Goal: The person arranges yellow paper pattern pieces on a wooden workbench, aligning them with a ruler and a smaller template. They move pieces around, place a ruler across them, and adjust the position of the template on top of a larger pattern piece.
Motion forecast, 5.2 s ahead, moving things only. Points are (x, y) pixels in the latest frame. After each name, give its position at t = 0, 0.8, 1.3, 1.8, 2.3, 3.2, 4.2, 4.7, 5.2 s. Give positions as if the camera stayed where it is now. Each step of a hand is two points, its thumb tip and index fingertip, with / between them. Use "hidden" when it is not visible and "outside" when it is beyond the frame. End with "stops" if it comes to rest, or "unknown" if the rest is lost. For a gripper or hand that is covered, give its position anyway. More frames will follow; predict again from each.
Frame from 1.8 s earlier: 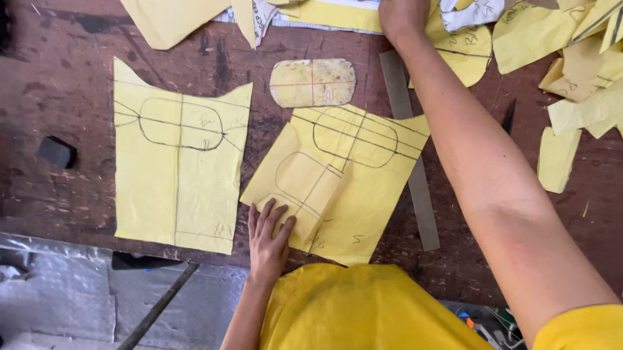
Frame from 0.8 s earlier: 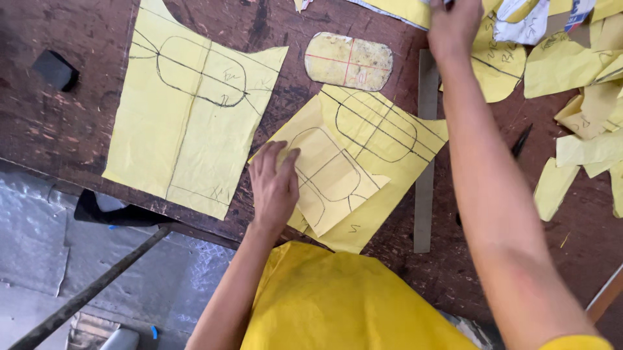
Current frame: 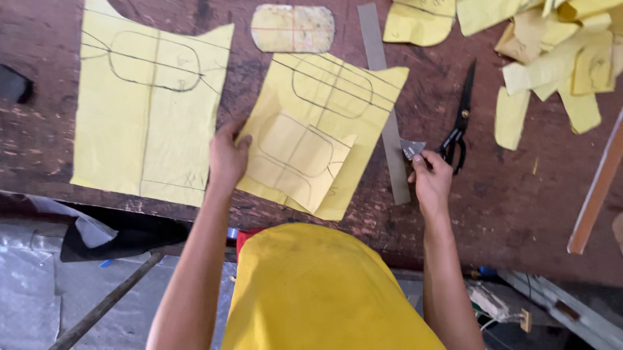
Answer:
small tan paper pattern piece: (297, 158) (288, 143) (297, 148) (289, 143) (249, 151) stops
oval template with red cross lines: (293, 28) (293, 28) (293, 28) (293, 28) (315, 46) (286, 147) (287, 148) (284, 148) (290, 150)
small grey-white triangular template: (412, 149) (430, 158) (424, 167) stops
left hand: (249, 137)/(244, 117) (302, 187)/(278, 134) (299, 168)/(274, 129) (283, 153)/(271, 127) (287, 176)/(262, 123) (289, 172)/(264, 130) (290, 175)/(263, 130) (289, 174)/(269, 131) (278, 141)/(298, 120)
right hand: (416, 158)/(414, 155) (398, 172)/(411, 161) (415, 174)/(415, 166) (344, 53)/(347, 44) (342, 18)/(346, 24) (318, 166)/(323, 167) (321, 176)/(315, 156) (318, 176)/(313, 155) (327, 164)/(329, 144)

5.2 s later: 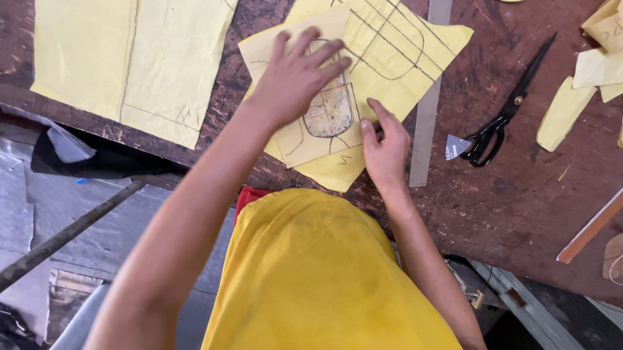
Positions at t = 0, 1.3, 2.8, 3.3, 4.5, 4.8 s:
oval template with red cross lines: (326, 95) (317, 87) stops
left hand: (312, 81)/(343, 60) (301, 103)/(290, 71) (312, 120)/(292, 52) (313, 122)/(291, 52) (312, 125)/(290, 56) (311, 128)/(289, 57)
right hand: (364, 123)/(372, 100) (343, 130)/(343, 101) stops

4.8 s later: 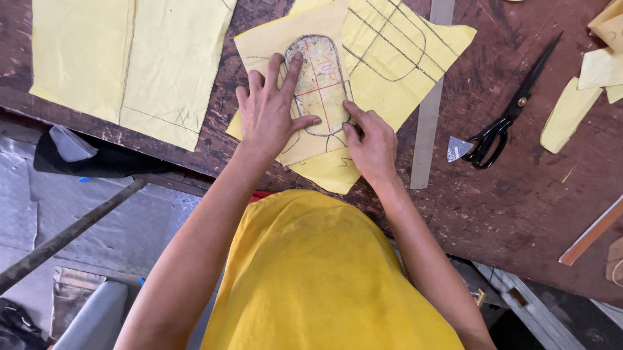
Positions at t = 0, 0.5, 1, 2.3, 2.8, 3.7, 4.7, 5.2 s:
oval template with red cross lines: (317, 86) (316, 88) (316, 88) (316, 88) (316, 88) (244, 93) (234, 86) (234, 86)
long grey ruler strip: (431, 87) (431, 87) (431, 87) (431, 87) (431, 87) (432, 83) (309, 107) (305, 105)
left hand: (316, 128)/(294, 56) (312, 129)/(304, 57) (309, 132)/(302, 57) (302, 129)/(292, 57) (303, 129)/(293, 55) (221, 116)/(194, 63) (311, 100)/(290, 56) (311, 106)/(296, 63)
right hand: (345, 126)/(348, 102) (343, 127)/(345, 102) (347, 115)/(351, 100) (292, 35)/(291, 29) (311, 8)/(312, 1) (419, 155)/(433, 154) (340, 187)/(345, 184) (339, 188)/(348, 181)

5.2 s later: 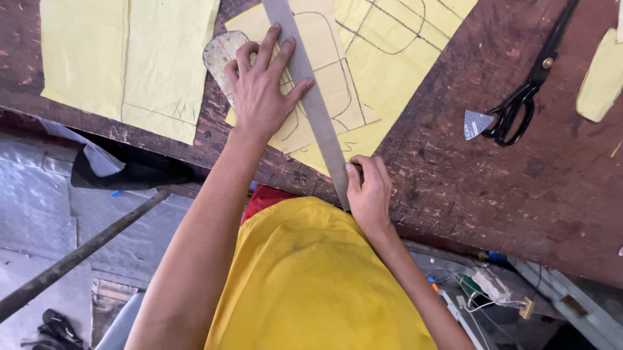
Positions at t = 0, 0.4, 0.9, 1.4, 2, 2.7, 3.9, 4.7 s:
left hand: (308, 84)/(289, 41) (314, 102)/(292, 41) (311, 111)/(294, 37) (308, 112)/(289, 33) (303, 113)/(284, 36) stops
right hand: (345, 167)/(353, 159) (335, 181)/(353, 163) (336, 180)/(353, 162) (343, 169)/(351, 158) (304, 29)/(299, 20) (295, 20)/(290, 11) (293, 21)/(291, 17) (337, 137)/(335, 128)

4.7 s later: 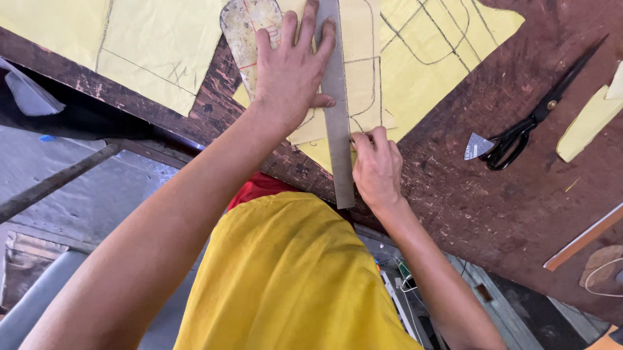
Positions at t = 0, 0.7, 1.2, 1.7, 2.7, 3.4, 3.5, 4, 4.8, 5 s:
small tan paper pattern piece: (329, 60) (329, 60) (329, 60) (343, 66) (323, 58) (317, 68) stops
oval template with red cross lines: (254, 47) (254, 47) (254, 47) (280, 52) (235, 75) stops
long grey ruler strip: (335, 83) (336, 75) (384, 81) (544, 134) (586, 130) stops
small grey-white triangular template: (477, 147) (477, 147) (477, 147) (477, 147) (462, 147) (450, 74) (448, 74) (446, 71) (443, 79) (427, 109)
left hand: (324, 106)/(326, 19) (306, 81)/(309, 35) (302, 94)/(312, 55) (377, 102)/(382, 52) (423, 87)/(442, 54) (470, 77)/(486, 56) (474, 76)/(486, 56) (471, 77)/(490, 52) (472, 72)/(466, 65) (452, 115)/(445, 116)
right hand: (356, 145)/(356, 136) (337, 185)/(362, 178) (403, 185)/(407, 181) (510, 204)/(512, 204) (479, 159)/(491, 161) (483, 91)/(502, 78) (480, 87)/(506, 76) (478, 88)/(495, 77) (472, 119)/(475, 111) (463, 120)/(464, 113)

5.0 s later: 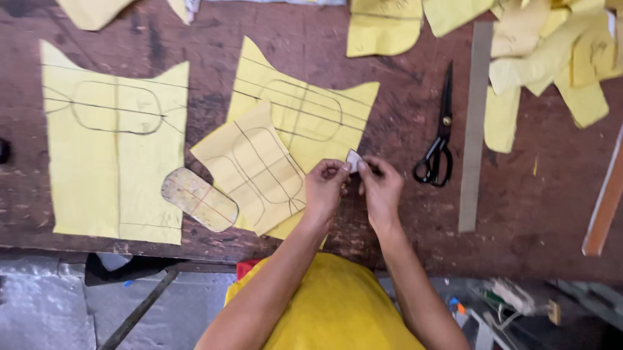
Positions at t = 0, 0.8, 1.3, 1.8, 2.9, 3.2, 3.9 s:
small grey-white triangular template: (353, 160) (356, 144) (356, 138) (360, 141) (359, 139) stops
left hand: (348, 166)/(346, 168) (354, 157)/(349, 141) (361, 152)/(353, 139) (362, 152)/(354, 139) (360, 154)/(352, 139) stops
right hand: (360, 164)/(361, 158) (362, 140)/(366, 133) (367, 136)/(368, 128) (369, 133)/(369, 126) (369, 133)/(369, 128) (370, 134)/(368, 129) (366, 131)/(366, 127)

